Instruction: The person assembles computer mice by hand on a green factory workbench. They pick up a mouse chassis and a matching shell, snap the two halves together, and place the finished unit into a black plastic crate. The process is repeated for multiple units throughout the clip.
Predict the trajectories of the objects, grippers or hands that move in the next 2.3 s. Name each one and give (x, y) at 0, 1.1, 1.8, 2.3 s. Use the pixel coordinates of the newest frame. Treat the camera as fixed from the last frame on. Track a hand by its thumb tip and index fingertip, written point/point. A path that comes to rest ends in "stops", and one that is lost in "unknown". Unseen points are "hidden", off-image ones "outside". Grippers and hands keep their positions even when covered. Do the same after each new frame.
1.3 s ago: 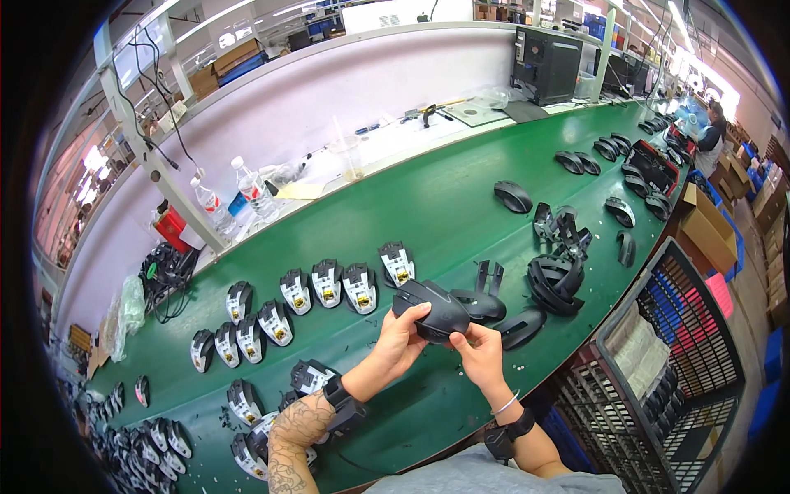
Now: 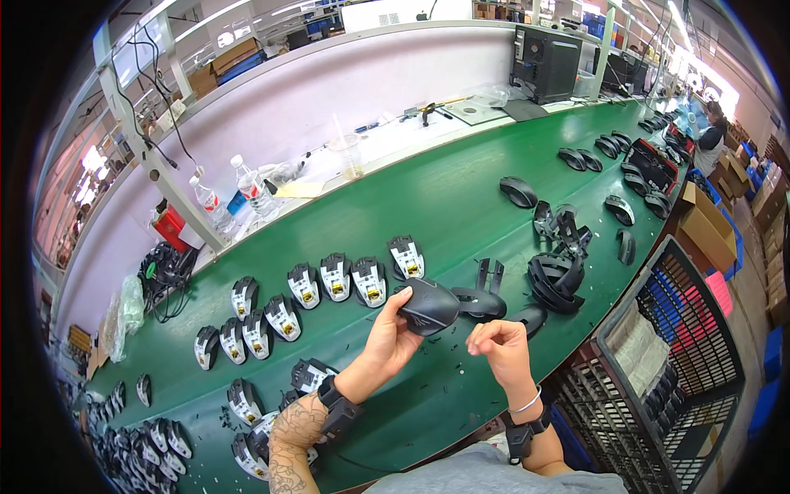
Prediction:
black computer mouse: (428, 306) (437, 317) (445, 318) (461, 311)
left hand: (406, 288)/(421, 287) (419, 301)/(435, 301) (414, 300)/(435, 302) (407, 291)/(445, 332)
right hand: (475, 345)/(479, 346) (584, 403)/(532, 393) (446, 353)/(463, 297) (470, 329)/(465, 304)

